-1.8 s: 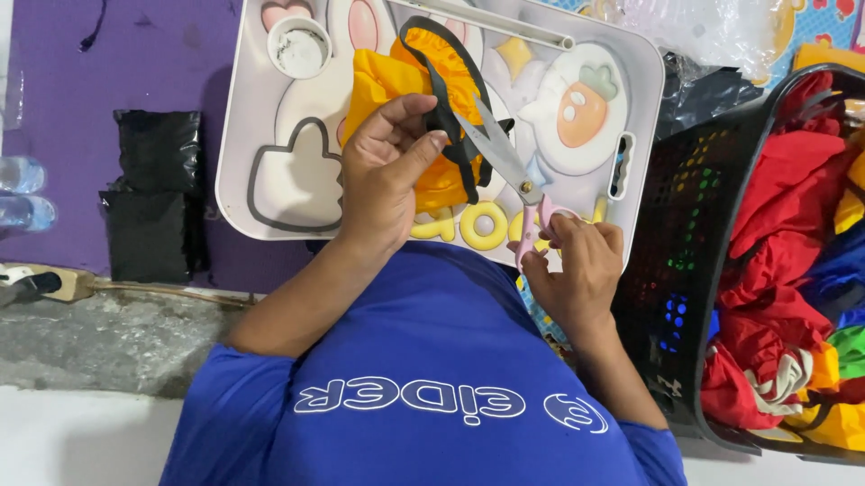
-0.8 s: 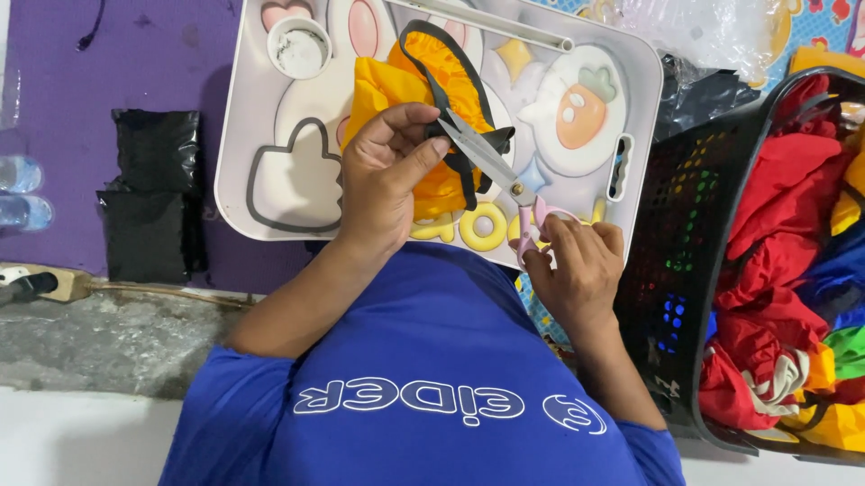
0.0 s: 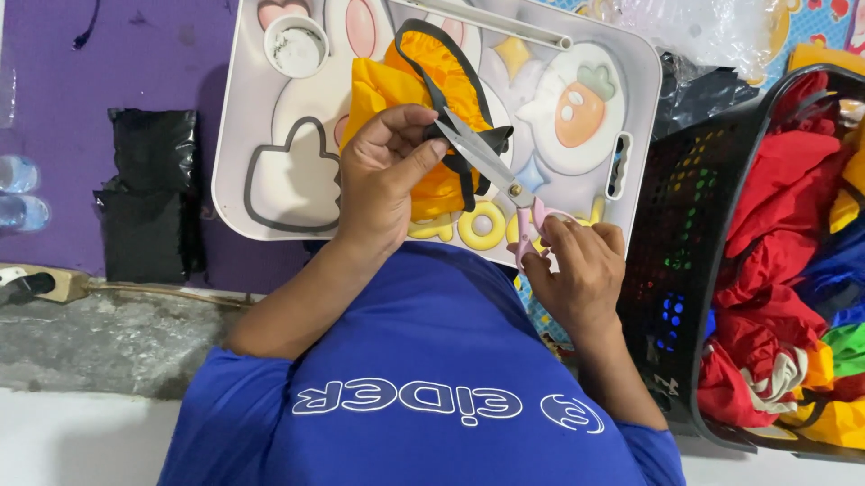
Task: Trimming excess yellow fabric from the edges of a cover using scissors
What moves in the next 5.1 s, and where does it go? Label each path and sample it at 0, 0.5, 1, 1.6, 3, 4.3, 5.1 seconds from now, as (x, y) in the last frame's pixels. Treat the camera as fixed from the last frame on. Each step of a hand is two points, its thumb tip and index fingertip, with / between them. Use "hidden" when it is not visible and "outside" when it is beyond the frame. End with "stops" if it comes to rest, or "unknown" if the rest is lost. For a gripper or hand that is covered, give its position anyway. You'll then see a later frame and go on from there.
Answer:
yellow fabric cover with black trim: (428, 117) (427, 117) (426, 117) (424, 118) (433, 108) (425, 110) (466, 87)
pink-handled scissors: (514, 189) (542, 186) (520, 187) (517, 187) (593, 160) (593, 149) (596, 172)
left hand: (447, 145)/(432, 116) (450, 143)/(432, 115) (447, 145)/(429, 117) (447, 143)/(429, 115) (449, 126)/(445, 89) (438, 127)/(447, 89) (470, 93)/(492, 103)
right hand: (549, 244)/(545, 227) (558, 245)/(563, 229) (549, 235)/(551, 225) (546, 237)/(550, 225) (582, 219)/(600, 212) (606, 221)/(614, 196) (594, 223)/(608, 231)

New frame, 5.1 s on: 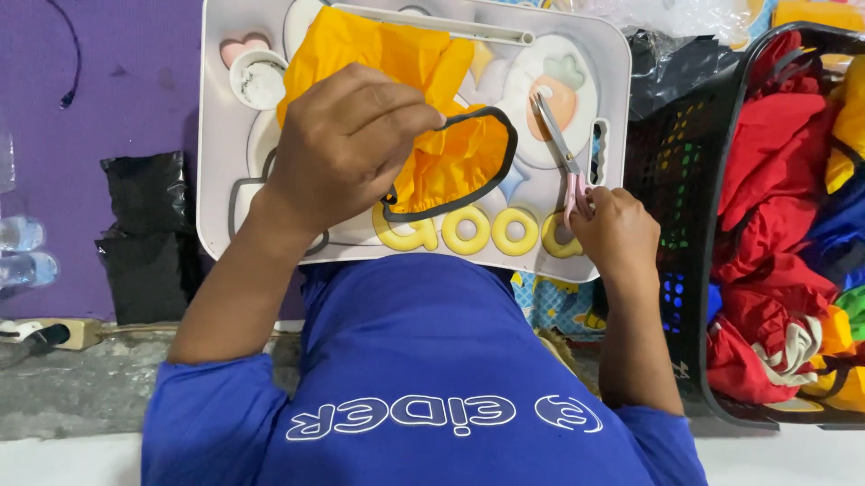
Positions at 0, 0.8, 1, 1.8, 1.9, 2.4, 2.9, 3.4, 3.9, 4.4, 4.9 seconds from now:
yellow fabric cover with black trim: (406, 105) (409, 110) (410, 108) (398, 118) (394, 121) (402, 129) (412, 141) (422, 137) (439, 143) (443, 142) (451, 153)
left hand: (411, 110)/(433, 117) (409, 164)/(419, 176) (364, 131)/(373, 140) (386, 163)/(392, 175) (395, 161)/(396, 174) (440, 197)/(439, 187) (447, 178)/(464, 154) (453, 171)/(462, 193) (444, 152)/(454, 177) (478, 216)/(460, 161) (458, 168)/(448, 151)
right hand: (580, 213)/(596, 219) (521, 147)/(524, 158) (586, 163)/(584, 176) (570, 184)/(564, 191) (542, 178)/(545, 187) (486, 180)/(482, 176) (494, 174)/(490, 173) (475, 189)/(470, 186) (499, 167)/(485, 165) (485, 165)/(480, 165) (570, 159)/(556, 162)

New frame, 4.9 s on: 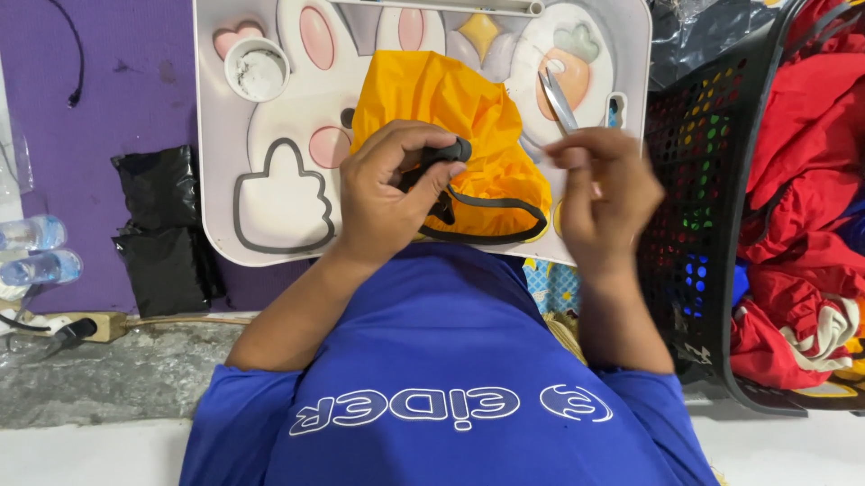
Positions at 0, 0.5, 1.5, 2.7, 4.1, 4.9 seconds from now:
yellow fabric cover with black trim: (451, 143) (451, 144) (423, 133) (420, 133) (418, 137) (429, 147)
pink-handled scissors: (569, 127) (579, 144) (527, 195) (521, 198) (532, 200) (535, 201)
left hand: (459, 159)/(449, 141) (449, 135)/(429, 123) (432, 124)/(415, 121) (435, 142)/(428, 138) (439, 150)/(425, 134) (432, 156)/(428, 146)
right hand: (581, 144)/(565, 146) (577, 204)/(604, 192) (528, 270)/(545, 224) (544, 257)/(548, 220) (542, 267)/(558, 224) (556, 253)/(559, 222)

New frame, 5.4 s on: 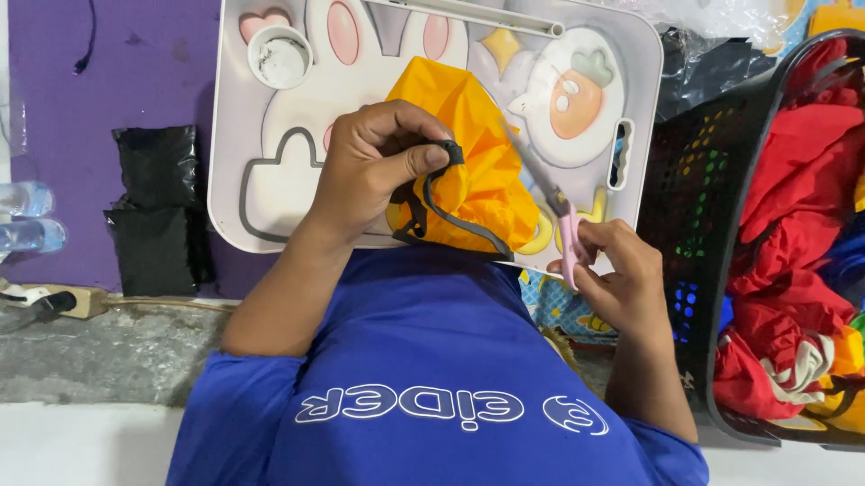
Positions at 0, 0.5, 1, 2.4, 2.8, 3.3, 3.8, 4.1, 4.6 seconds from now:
yellow fabric cover with black trim: (457, 155) (445, 153) (438, 137) (444, 153) (448, 155) (455, 156) (447, 148) (454, 155) (462, 152)
pink-handled scissors: (558, 201) (550, 195) (581, 155) stops
left hand: (450, 151)/(448, 141) (455, 156)/(453, 131) (455, 138)/(430, 119) (453, 153)/(453, 145) (465, 152)/(464, 144) (465, 169)/(477, 142) (476, 181)/(475, 154) (468, 197)/(499, 166) (477, 163)/(482, 151)
right hand: (561, 256)/(572, 231) (552, 254)/(564, 224) (590, 206)/(603, 219) (511, 161)/(501, 166) (494, 173)/(490, 170) (514, 157)/(504, 155) (517, 166)/(531, 157) (499, 149)/(500, 140) (499, 176)/(494, 168)

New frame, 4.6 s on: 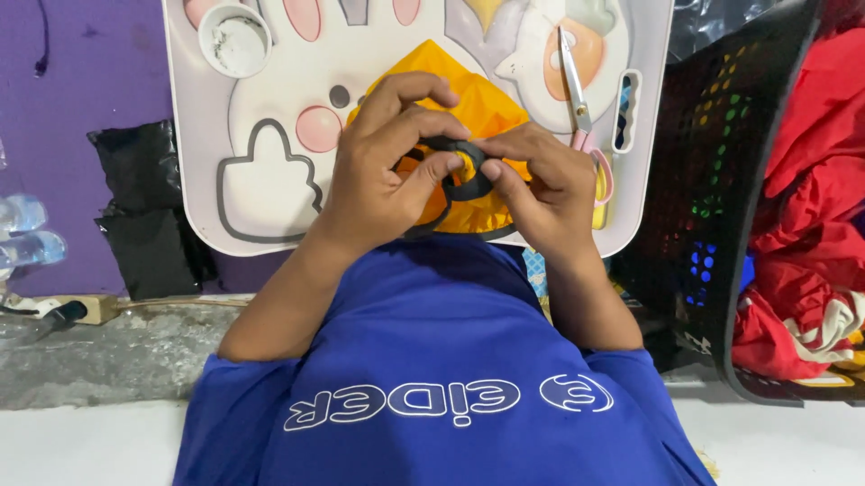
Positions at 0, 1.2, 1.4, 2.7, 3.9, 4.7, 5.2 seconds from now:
yellow fabric cover with black trim: (441, 138) (442, 135) (444, 135) (453, 137) (465, 136) (453, 137) (460, 137)
pink-handled scissors: (580, 112) (580, 112) (580, 112) (580, 112) (580, 112) (603, 108) (567, 161)
left hand: (459, 149)/(462, 136) (464, 143)/(473, 139) (464, 144)/(476, 141) (467, 139)/(482, 134) (454, 141)/(470, 121) (465, 135)/(457, 118) (465, 134)/(427, 106)
right hand: (485, 160)/(479, 151) (480, 153)/(481, 150) (485, 147)/(482, 151) (525, 148)/(522, 137) (606, 148)/(623, 151) (597, 184)/(598, 164) (556, 246)/(584, 202)

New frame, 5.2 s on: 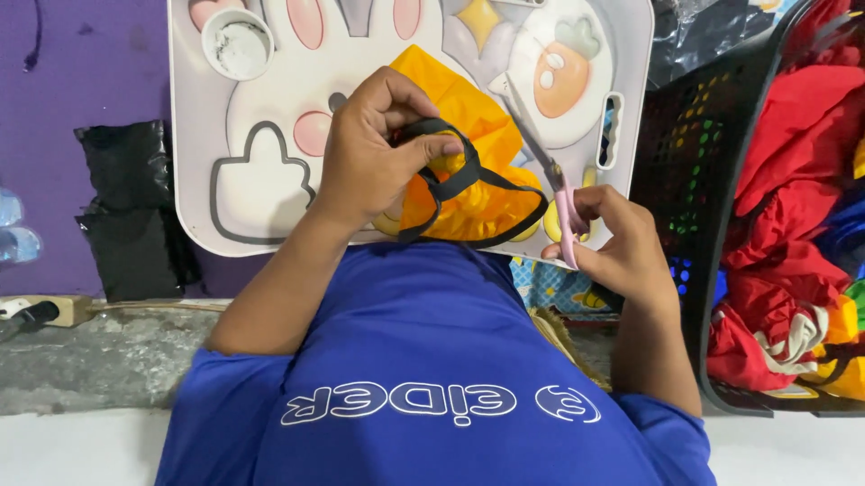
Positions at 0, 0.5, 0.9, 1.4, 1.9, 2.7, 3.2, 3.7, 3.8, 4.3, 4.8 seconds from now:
yellow fabric cover with black trim: (457, 146) (447, 139) (445, 136) (445, 137) (441, 138) (444, 138) (446, 139) (448, 140) (447, 140) (436, 136) (443, 143)
pink-handled scissors: (556, 173) (524, 192) (520, 195) (531, 185) (523, 198) (519, 201) (519, 198) (525, 193) (521, 193) (544, 178) (509, 192)
left hand: (461, 143)/(426, 115) (463, 154)/(424, 123) (461, 160)/(425, 133) (460, 160)/(420, 132) (447, 160)/(415, 131) (443, 165)/(415, 135) (451, 166)/(414, 131) (448, 147)/(408, 117) (440, 139)/(405, 111) (446, 143)/(424, 120) (444, 127)/(410, 101)
right hand: (544, 254)/(570, 214) (532, 254)/(554, 228) (529, 255)/(542, 230) (527, 259)/(544, 232) (529, 266)/(552, 232) (527, 262)/(544, 234) (533, 252)/(539, 232) (521, 236)/(550, 239) (515, 257)/(544, 234) (526, 255)/(554, 227) (502, 259)/(542, 234)

